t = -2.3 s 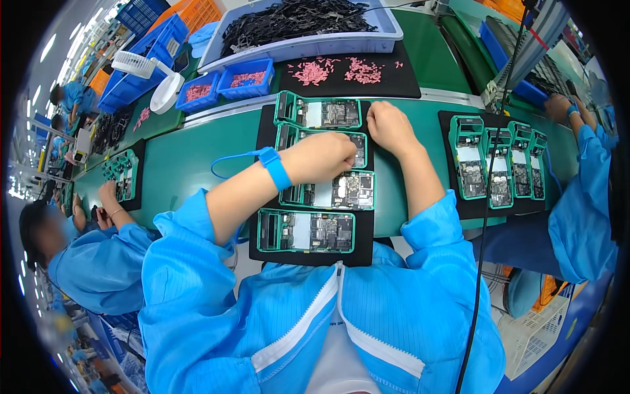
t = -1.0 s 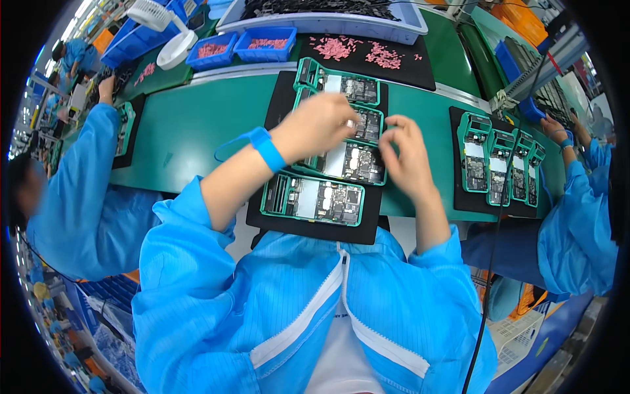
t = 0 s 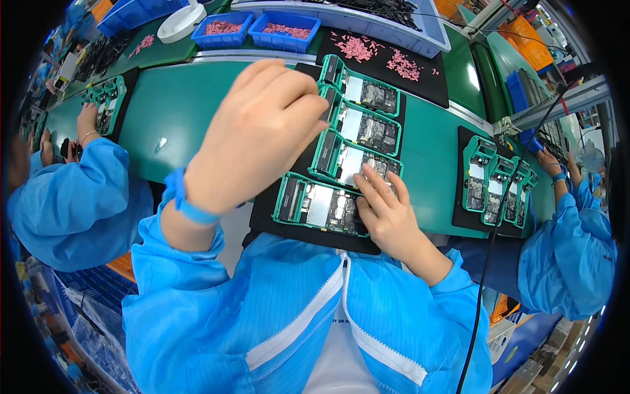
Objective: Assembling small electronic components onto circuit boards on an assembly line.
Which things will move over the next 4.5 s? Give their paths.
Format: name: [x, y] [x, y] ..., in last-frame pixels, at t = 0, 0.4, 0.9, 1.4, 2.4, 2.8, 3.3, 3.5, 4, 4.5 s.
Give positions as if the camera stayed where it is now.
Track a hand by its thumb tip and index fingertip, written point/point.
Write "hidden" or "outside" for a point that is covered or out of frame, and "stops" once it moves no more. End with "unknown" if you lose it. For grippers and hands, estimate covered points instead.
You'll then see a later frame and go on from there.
left hand: [315, 127]/[324, 107] [336, 44]/[338, 36] [347, 64]/[343, 59] [360, 66]/[359, 64] [369, 101]/[370, 101] [363, 102]/[373, 105] [277, 77]/[279, 70] [278, 79]/[280, 74] stops
right hand: [366, 211]/[368, 205] [368, 214]/[369, 206] [367, 70]/[370, 67] [389, 71]/[391, 72] [399, 123]/[401, 124] [400, 125]/[402, 125] [386, 142]/[386, 141] [388, 143]/[387, 141] [401, 152]/[380, 143] [389, 115]/[392, 112]

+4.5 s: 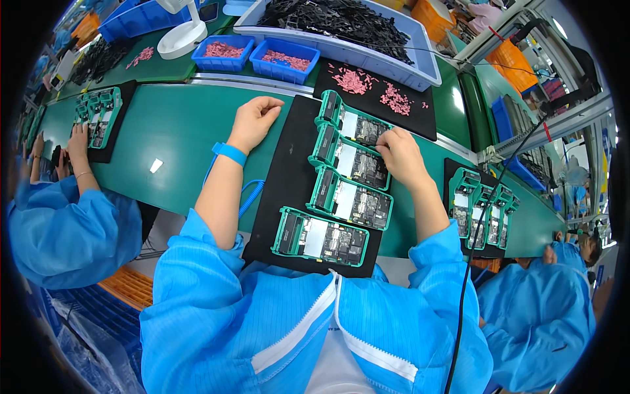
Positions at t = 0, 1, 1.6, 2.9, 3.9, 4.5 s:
black tray with four green devices: [337, 179] [337, 179] [337, 179] [337, 179] [337, 180] [450, 208]
black tray with four green devices: [480, 211] [480, 211] [480, 211] [514, 221] stops
left hand: [278, 110]/[280, 105] [278, 110]/[280, 104] [264, 111]/[267, 105] stops
right hand: [380, 147]/[383, 145] [406, 168]/[409, 149] [451, 221]/[437, 202] [499, 218]/[502, 211] [387, 134]/[380, 137] [491, 240]/[486, 236]

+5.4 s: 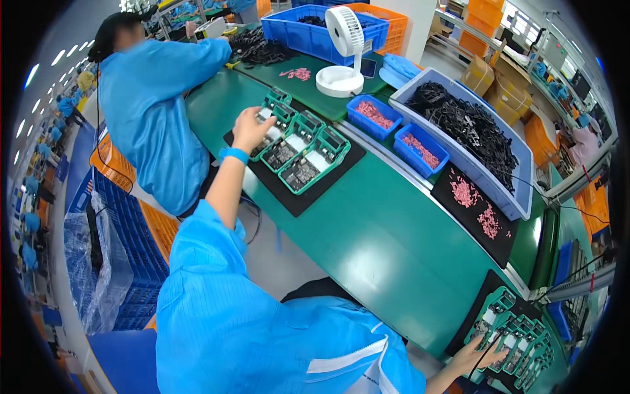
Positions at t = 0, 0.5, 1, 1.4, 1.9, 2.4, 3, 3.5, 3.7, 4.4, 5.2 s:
black tray with four green devices: [292, 150] [300, 153] [351, 210] [372, 262] [410, 269] stops
left hand: [276, 119]/[263, 110] [271, 122]/[258, 113] [303, 182]/[289, 165] [302, 278]/[306, 267] [362, 330]/[373, 326] [334, 312]/[344, 300] [319, 288]/[315, 287] [448, 180]/[448, 178] [444, 179]/[444, 179] [449, 241]/[448, 237] [441, 242]/[443, 241]
right hand: [484, 337]/[501, 337] [463, 331]/[478, 325] [405, 285]/[420, 267] [465, 261]/[457, 254] [482, 271]/[475, 256] [474, 228]/[476, 223] [463, 207]/[465, 206] [466, 220]/[468, 216] [463, 223]/[467, 222] [462, 256]/[462, 257] [462, 262]/[463, 262]

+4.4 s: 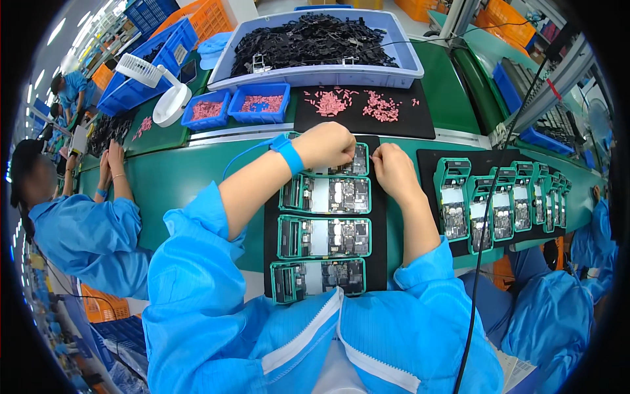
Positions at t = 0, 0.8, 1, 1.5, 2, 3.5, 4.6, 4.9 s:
left hand: [346, 157]/[343, 154] [340, 163]/[341, 161] [339, 163]/[341, 161] [340, 168]/[345, 164] [346, 169]/[343, 164] [352, 117]/[351, 117] [345, 146]/[344, 144] [345, 143]/[343, 144]
right hand: [376, 158]/[378, 158] [377, 166]/[378, 164] [372, 172]/[374, 172] [358, 191]/[360, 188] [357, 196]/[357, 194] [374, 117]/[376, 116] [380, 139]/[382, 140] [377, 158]/[379, 157]

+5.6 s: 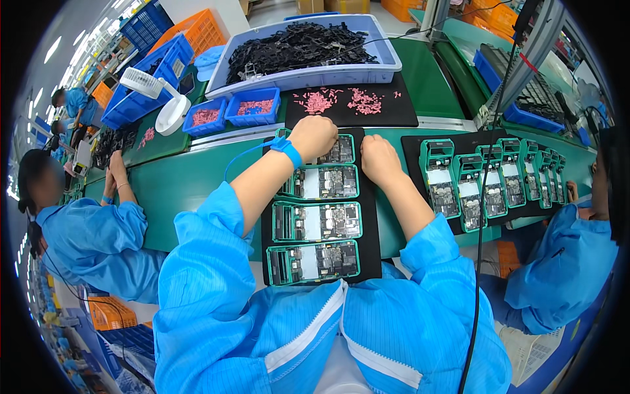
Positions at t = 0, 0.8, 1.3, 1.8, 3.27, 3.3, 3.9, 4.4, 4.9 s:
left hand: [328, 139]/[329, 139] [327, 144]/[334, 139] [332, 137]/[331, 136] [325, 139]/[329, 136] [332, 144]/[332, 141] [332, 144]/[332, 141] [337, 129]/[339, 128] [353, 118]/[354, 113] [345, 119]/[343, 118]

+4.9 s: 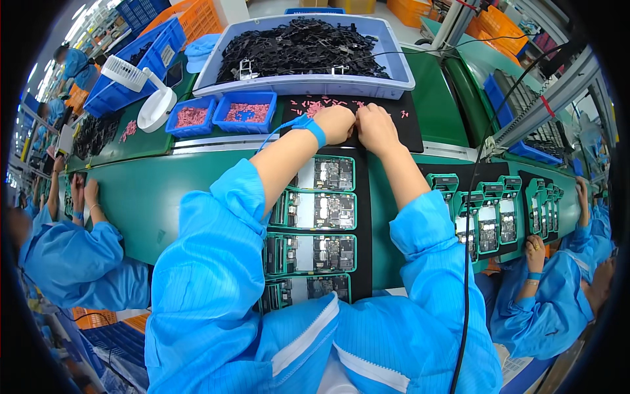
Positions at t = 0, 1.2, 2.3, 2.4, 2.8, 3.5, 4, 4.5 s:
left hand: [347, 133]/[345, 132] [333, 232]/[331, 229] [288, 172]/[287, 163] [262, 155]/[262, 149] [260, 165]/[261, 160] [257, 166]/[258, 160] stops
right hand: [362, 123]/[363, 120] [367, 221]/[369, 221] [352, 261]/[354, 260] [344, 269]/[346, 269] [346, 276]/[342, 273] outside outside outside

